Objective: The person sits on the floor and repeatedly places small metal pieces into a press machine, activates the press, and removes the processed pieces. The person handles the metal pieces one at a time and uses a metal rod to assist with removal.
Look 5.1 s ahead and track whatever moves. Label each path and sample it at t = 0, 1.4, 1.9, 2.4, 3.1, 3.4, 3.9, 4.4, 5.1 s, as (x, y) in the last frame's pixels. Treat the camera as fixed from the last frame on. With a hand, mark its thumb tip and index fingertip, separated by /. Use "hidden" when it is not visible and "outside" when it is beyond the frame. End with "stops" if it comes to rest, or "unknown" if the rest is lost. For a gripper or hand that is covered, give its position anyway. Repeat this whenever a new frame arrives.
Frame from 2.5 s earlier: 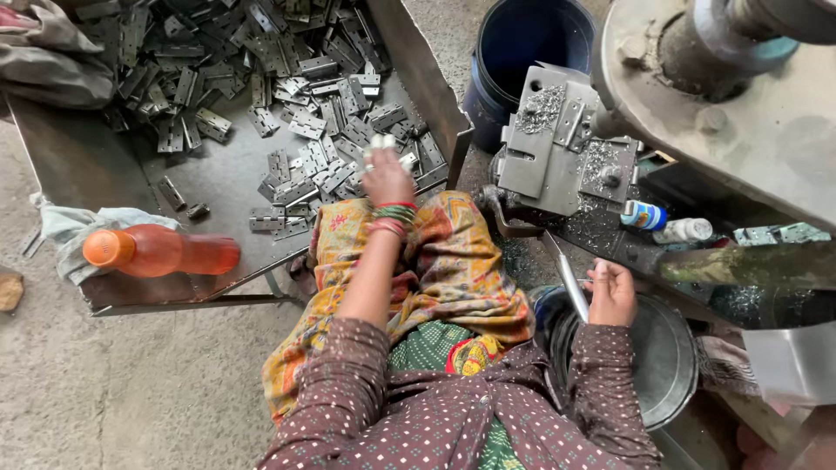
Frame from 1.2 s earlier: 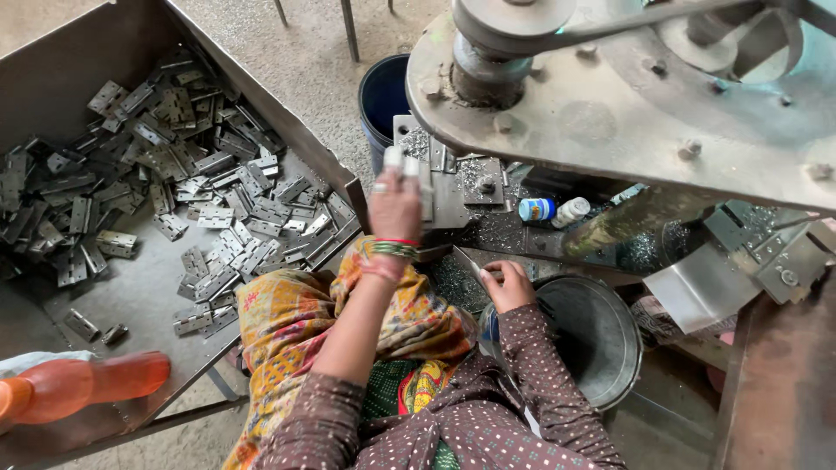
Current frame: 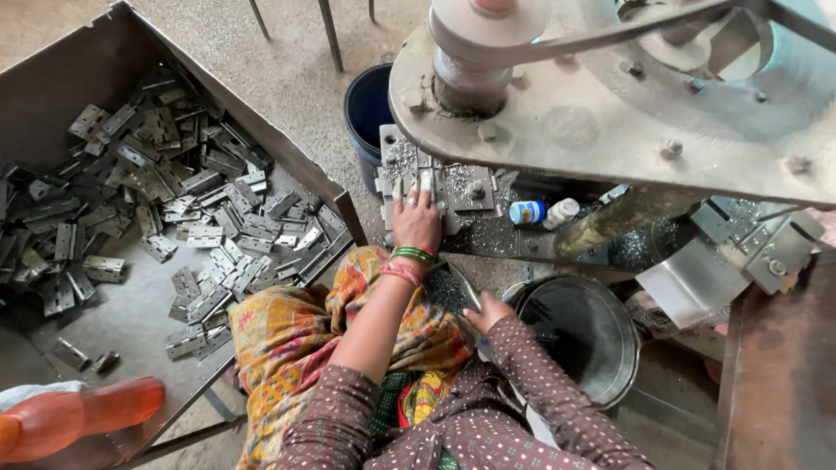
metal lever rod: (469, 292) (465, 279) (463, 279) (461, 281) (461, 295) (461, 296) (463, 283) (470, 293) (488, 266)
small steel hinge: (426, 179) (440, 219) (421, 192) (426, 202) (421, 181) (419, 169) (419, 164) hidden hidden
left hand: (432, 208)/(430, 207) (435, 242)/(432, 227) (422, 207)/(424, 197) (437, 232)/(428, 214) (426, 211)/(423, 206) (426, 195)/(422, 186) (424, 200)/(422, 201) (424, 220)/(419, 209) (231, 269)/(233, 267)
right hand: (465, 310)/(484, 291) (470, 279)/(482, 268) (468, 286)/(477, 274) (466, 285)/(475, 277) (454, 309)/(473, 301) (458, 306)/(472, 302) (460, 304)/(477, 299) (461, 306)/(475, 284) (489, 285)/(510, 277)

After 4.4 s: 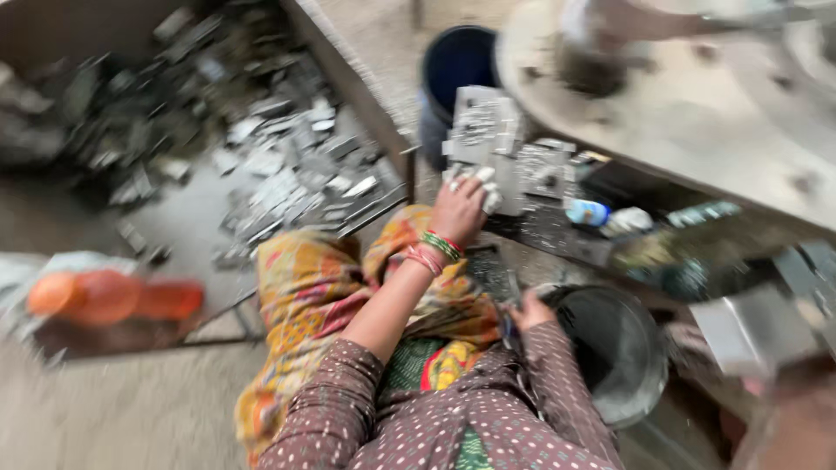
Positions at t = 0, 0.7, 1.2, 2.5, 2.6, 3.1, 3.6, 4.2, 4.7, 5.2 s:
metal lever rod: (511, 285) (536, 262) (533, 264) (512, 264) (510, 264) (510, 265) (509, 266) (509, 270) (499, 281) (497, 281)
small steel hinge: hidden hidden hidden (488, 184) (493, 177) (491, 173) (492, 155) (494, 143) (494, 149) (495, 135)
left hand: (489, 200)/(486, 188) (285, 204)/(286, 203) (294, 206)/(294, 200) (472, 197)/(465, 174) (475, 211)/(469, 189) (492, 212)/(488, 208) (491, 195)/(488, 193) (491, 180)/(489, 180) (492, 185)/(488, 185) (490, 166)/(487, 170)
right hand: (499, 295)/(518, 277) (533, 281)/(556, 279) (527, 282)/(550, 282) (504, 282)/(527, 283) (504, 282)/(527, 283) (504, 288)/(526, 287) (500, 286)/(521, 287) (496, 287)/(520, 290) (493, 295)/(511, 290) (489, 293)/(508, 283)

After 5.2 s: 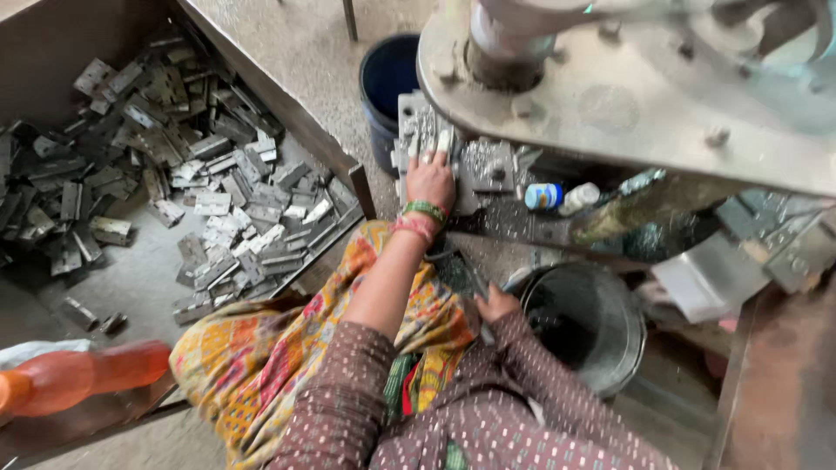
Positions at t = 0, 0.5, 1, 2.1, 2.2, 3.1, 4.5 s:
metal lever rod: (475, 279) (482, 261) (481, 260) (477, 278) (480, 274) (479, 278) (507, 256)
small steel hinge: (444, 138) (447, 198) (443, 175) (446, 159) (445, 160) (445, 145) hidden
left hand: (445, 169)/(443, 174) (454, 225)/(453, 207) (446, 194)/(450, 170) (450, 192)/(448, 188) (449, 193)/(447, 190) (451, 176)/(448, 174) (269, 233)/(270, 224)
right hand: (470, 293)/(486, 279) (485, 265)/(503, 249) (486, 266)/(502, 250) (480, 298)/(493, 286) (474, 291)/(490, 279) (477, 290)/(490, 286) (508, 280)/(526, 266)

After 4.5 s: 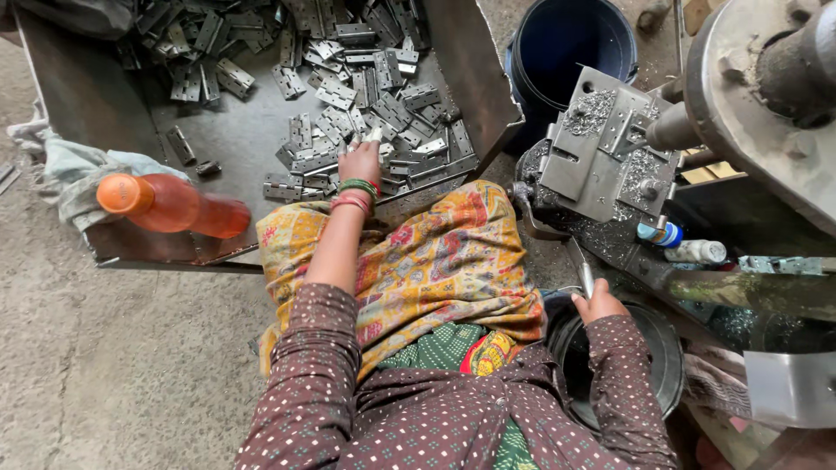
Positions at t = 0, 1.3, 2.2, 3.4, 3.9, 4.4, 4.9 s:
metal lever rod: (584, 273) (567, 272) (567, 267) (554, 274) (540, 281) (542, 282) (566, 270)
small steel hinge: (368, 141) (463, 131) (583, 152) (587, 143) (589, 139) (594, 128) (577, 192)
left hand: (375, 149)/(378, 140) (459, 143)/(460, 127) (575, 184)/(570, 181) (576, 179)/(569, 176) (571, 179)/(562, 184) (578, 160)/(571, 164) (567, 222)/(571, 202)
right hand: (574, 296)/(598, 291) (558, 289)/(577, 287) (551, 284)/(578, 282) (541, 291)/(560, 292) (529, 294)/(549, 290) (534, 295)/(549, 293) (554, 278)/(574, 274)

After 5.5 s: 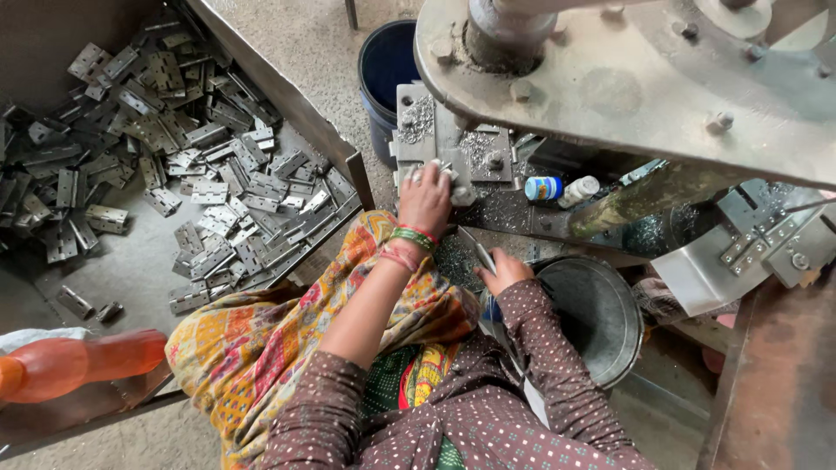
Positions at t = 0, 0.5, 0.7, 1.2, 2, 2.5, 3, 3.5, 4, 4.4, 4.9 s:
metal lever rod: (482, 255) (483, 256) (484, 257) (477, 272) (482, 262) (482, 266) (479, 270) (482, 268) (500, 249) (505, 251) (488, 257)
small steel hinge: (447, 174) (448, 173) (446, 153) (448, 144) (447, 139) (447, 127) (449, 125) hidden hidden hidden hidden
small steel hinge: hidden hidden hidden hidden hidden hidden hidden hidden hidden (287, 218) (376, 165)
left hand: (445, 185)/(444, 174) (466, 210)/(449, 183) (452, 194)/(448, 180) (453, 183)/(449, 181) (448, 181)/(447, 181) (450, 164)/(449, 161) (451, 162)/(450, 161) (453, 172)/(452, 173) (292, 223)/(278, 200) (290, 217)/(295, 212) (365, 189)/(365, 171)
right hand: (477, 269)/(492, 258) (477, 270)/(494, 256) (476, 271)/(495, 254) (473, 288)/(490, 273) (476, 283)/(496, 276) (477, 285)/(492, 277) (474, 283)/(487, 280) (473, 282)/(489, 275) (495, 269)/(516, 260) (500, 271)/(519, 262) (480, 275)/(502, 270)

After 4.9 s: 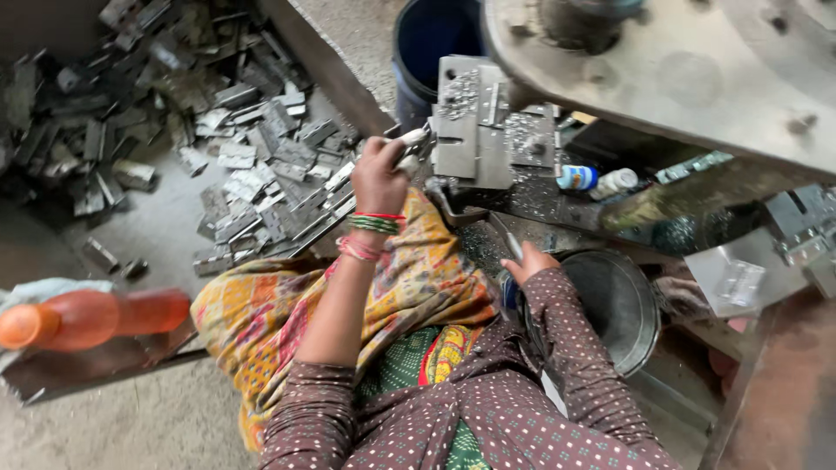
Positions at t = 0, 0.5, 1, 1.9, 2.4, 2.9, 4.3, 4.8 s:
metal lever rod: (512, 244) (504, 241) (502, 247) (499, 254) (498, 256) (501, 255) (506, 238) (504, 237)
small steel hinge: (413, 141) (483, 161) (482, 128) (483, 128) (482, 116) (483, 106) (502, 154) (485, 155)
left hand: (399, 165)/(402, 147) (486, 203)/(483, 189) (484, 166)/(482, 161) (482, 165)/(481, 161) (482, 158)/(480, 155) (483, 142)/(481, 144) (486, 176)/(490, 159) (484, 176)/(467, 155)
right hand: (503, 262)/(525, 258) (495, 264)/(521, 252) (498, 267)/(517, 264) (493, 271)/(515, 256) (491, 267)/(509, 261) (493, 268)/(508, 269) (501, 248)/(517, 239) (500, 252)/(518, 242)

